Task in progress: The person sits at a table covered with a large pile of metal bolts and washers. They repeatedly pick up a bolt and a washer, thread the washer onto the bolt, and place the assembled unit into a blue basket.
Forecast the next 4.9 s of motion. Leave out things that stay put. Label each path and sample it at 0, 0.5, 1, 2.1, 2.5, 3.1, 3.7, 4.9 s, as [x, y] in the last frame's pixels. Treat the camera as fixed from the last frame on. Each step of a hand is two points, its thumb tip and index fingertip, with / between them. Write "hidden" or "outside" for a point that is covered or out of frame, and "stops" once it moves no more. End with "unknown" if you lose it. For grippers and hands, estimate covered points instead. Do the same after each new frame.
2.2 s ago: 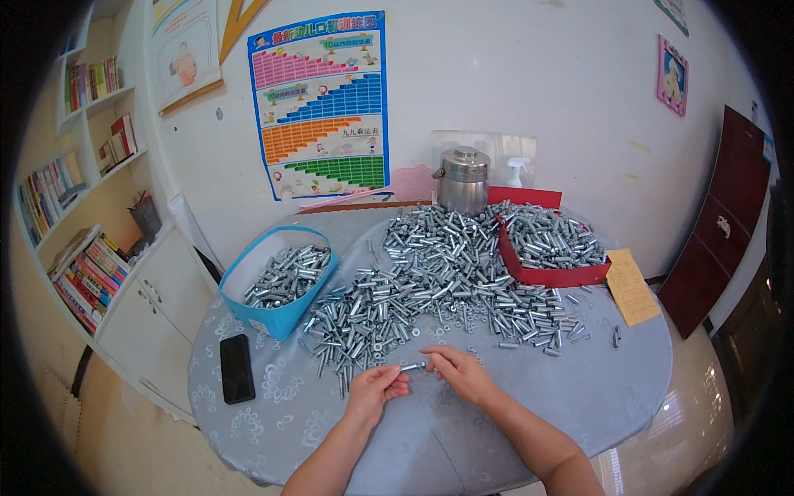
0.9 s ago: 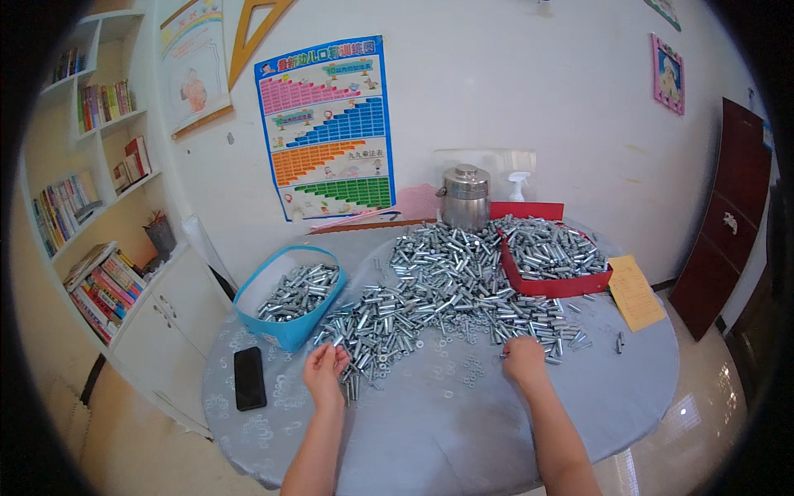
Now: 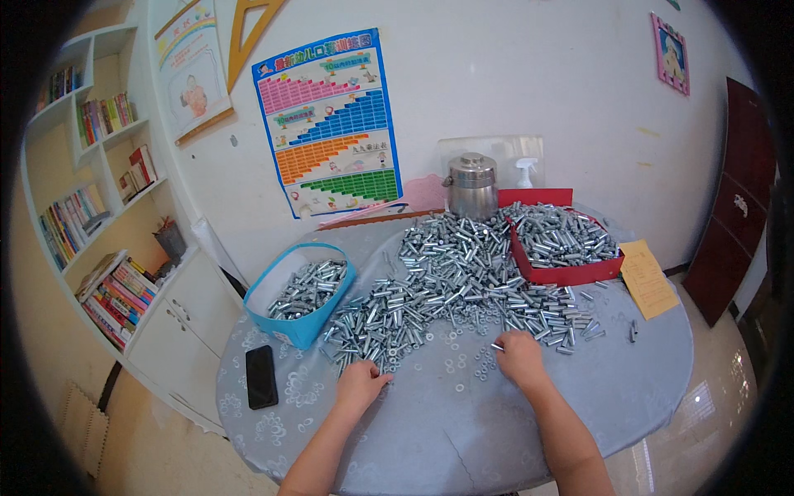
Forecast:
silver bolt: [377, 373] [425, 373] [423, 378] [428, 373] [432, 376] [422, 367] [421, 367] [428, 373]
silver metal sleeve: [498, 347] [462, 349] [436, 372] [427, 374] [430, 378] [421, 368] [421, 368] [427, 373]
left hand: [388, 377]/[375, 379] [411, 370]/[413, 374] [413, 376]/[419, 379] [415, 378]/[418, 376] [418, 380]/[422, 382] [409, 374]/[414, 376] [408, 373]/[413, 375] [413, 378]/[418, 379]
right hand: [502, 351]/[500, 344] [469, 351]/[466, 342] [445, 376]/[442, 365] [450, 365]/[452, 363] [446, 368]/[445, 366] [452, 353]/[452, 340] [456, 352]/[459, 348] [472, 374]/[475, 364]

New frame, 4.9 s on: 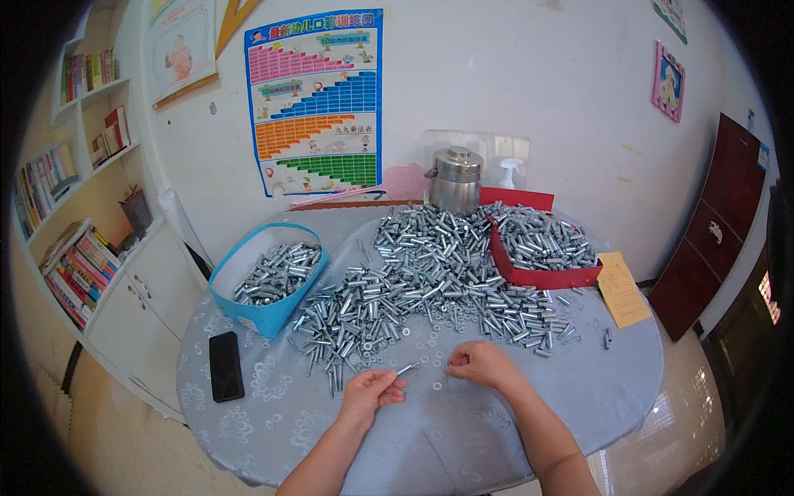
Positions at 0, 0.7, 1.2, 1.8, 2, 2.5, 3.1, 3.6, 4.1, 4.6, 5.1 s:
silver bolt: [406, 370] [414, 376] [406, 367] [404, 366] [385, 357] [278, 283] hidden hidden hidden hidden hidden
silver metal sleeve: [404, 370] [413, 376] [404, 368] [402, 367] [384, 357] hidden hidden hidden hidden hidden hidden
silver bolt: hidden hidden hidden hidden hidden hidden [345, 352] [374, 360] [400, 373] [410, 382] [407, 379]
silver metal sleeve: hidden hidden hidden hidden hidden hidden hidden [488, 325] [451, 333] [417, 366] [408, 375]
left hand: [390, 374]/[394, 376] [397, 379]/[401, 380] [389, 372]/[393, 375] [387, 371]/[390, 372] [371, 361]/[372, 362] [283, 288]/[271, 276] [350, 356]/[341, 356] [380, 364]/[378, 360] [400, 382]/[398, 372] [411, 392]/[407, 384] [408, 388]/[405, 381]
right hand: [451, 373]/[453, 362] [429, 371]/[428, 375] [430, 363]/[421, 367] [429, 361]/[422, 372] [438, 352]/[429, 369] [446, 342]/[435, 358] [448, 341]/[440, 352] [493, 332]/[493, 325] [450, 344]/[451, 326] [421, 371]/[417, 354] [422, 376]/[414, 371]

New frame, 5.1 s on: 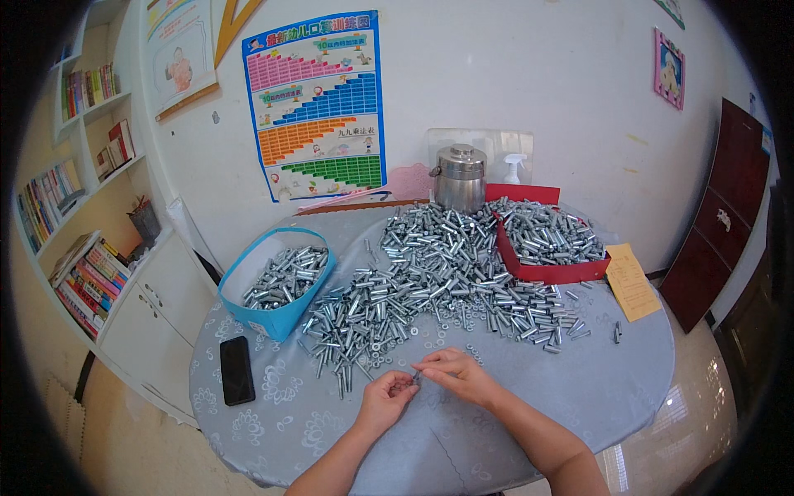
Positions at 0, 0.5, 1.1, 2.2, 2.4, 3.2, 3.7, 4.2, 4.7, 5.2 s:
silver bolt: [414, 378] [398, 370] [410, 374] [403, 367] [408, 368] [414, 371] [410, 370] [412, 371] [414, 373] [419, 373]
silver metal sleeve: [416, 374] [397, 369] [408, 374] [402, 367] [407, 368] [412, 372] [407, 370] [409, 372] [412, 375] [417, 374]
flat metal washer: [446, 384] [446, 384] [423, 374] hidden hidden hidden hidden hidden hidden hidden
small hex nut: hidden hidden hidden hidden hidden hidden [469, 372] [442, 367] [424, 372] [429, 372]
left hand: [417, 388]/[414, 381] [396, 372]/[394, 359] [394, 374]/[397, 375] [389, 370]/[392, 370] [392, 372]/[395, 372] [394, 375]/[399, 376] [392, 373]/[397, 374] [394, 374]/[399, 375] stops
right hand: [429, 375]/[421, 370] [449, 387]/[452, 377] [428, 374]/[428, 369] [439, 349]/[441, 344] [435, 359]/[435, 358] [434, 367]/[430, 358] [475, 381]/[472, 371] [445, 373]/[442, 361] [430, 376]/[429, 367] [434, 367]/[430, 376]

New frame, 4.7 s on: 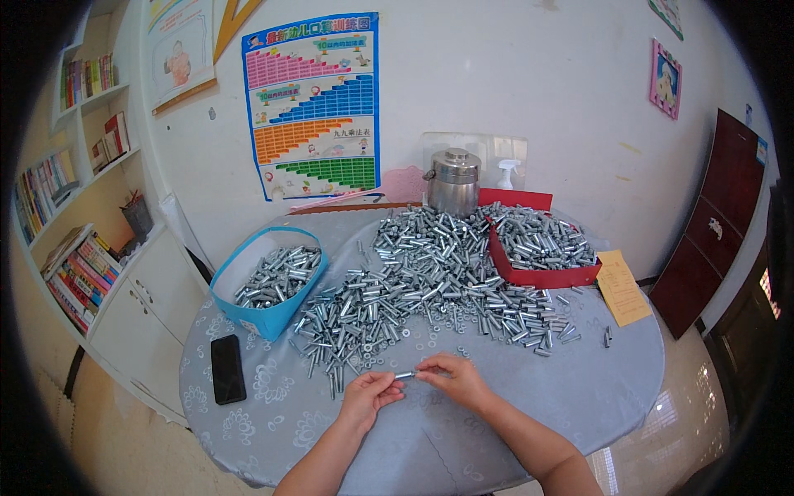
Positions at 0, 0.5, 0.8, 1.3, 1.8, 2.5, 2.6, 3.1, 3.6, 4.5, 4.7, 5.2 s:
silver bolt: hidden hidden hidden hidden hidden [354, 366] [353, 368] [368, 358] [382, 373] [388, 370] stops
silver metal sleeve: hidden hidden hidden hidden hidden hidden hidden hidden hidden [488, 334] [452, 337] [411, 369]
small hex nut: [416, 373] [420, 373] [409, 366] [403, 362] hidden hidden hidden hidden hidden hidden hidden hidden
left hand: [388, 376]/[392, 377] [391, 377]/[395, 377] [381, 372]/[385, 372] [377, 369]/[380, 369] [280, 293]/[279, 288] [366, 368]/[352, 373] [361, 370]/[350, 374] [371, 358]/[370, 360] [385, 372]/[385, 370] [386, 371]/[388, 369] [383, 367]/[385, 368] [382, 366]/[394, 369]
right hand: [422, 377]/[420, 368] [425, 369]/[421, 378] [426, 367]/[421, 379] [423, 371]/[416, 385] [438, 359]/[433, 365] [438, 361]/[438, 363] [442, 357]/[443, 356] [487, 334]/[491, 326] [480, 337]/[485, 326] [485, 333]/[489, 327] [464, 343]/[463, 334] [422, 374]/[419, 366]

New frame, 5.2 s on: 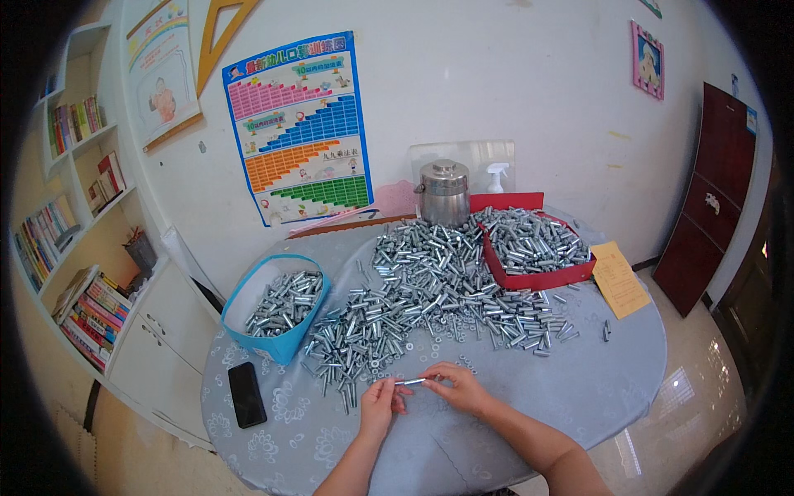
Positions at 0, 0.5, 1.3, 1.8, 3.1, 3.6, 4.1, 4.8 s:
silver metal sleeve: [417, 381] [401, 384] [405, 388] [405, 388] [402, 376] [404, 378] stops
right hand: [427, 384]/[424, 377] [439, 367]/[439, 360] [440, 378]/[444, 368] [431, 381]/[434, 372] [434, 344]/[439, 337] [447, 367]/[446, 364] [428, 378]/[423, 374] [457, 359]/[459, 353]

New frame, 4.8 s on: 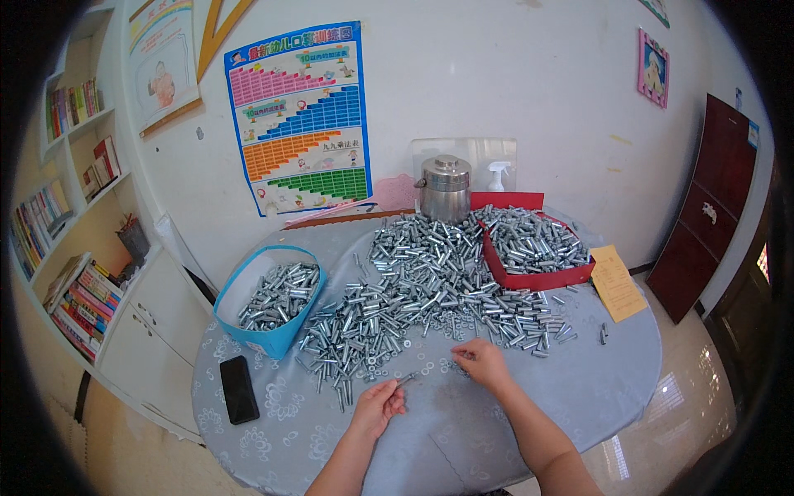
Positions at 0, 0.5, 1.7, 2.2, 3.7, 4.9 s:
silver bolt: hidden hidden hidden hidden [346, 386] [373, 385]
left hand: [391, 383]/[399, 385] [391, 383]/[399, 385] [395, 383]/[403, 383] [386, 379]/[395, 379] [353, 391]/[342, 394] [376, 386]/[373, 381]
right hand: [455, 358]/[457, 351] [435, 372]/[433, 363] [428, 371]/[429, 384] [429, 371]/[418, 376] [436, 362]/[430, 365] [415, 376]/[419, 364]

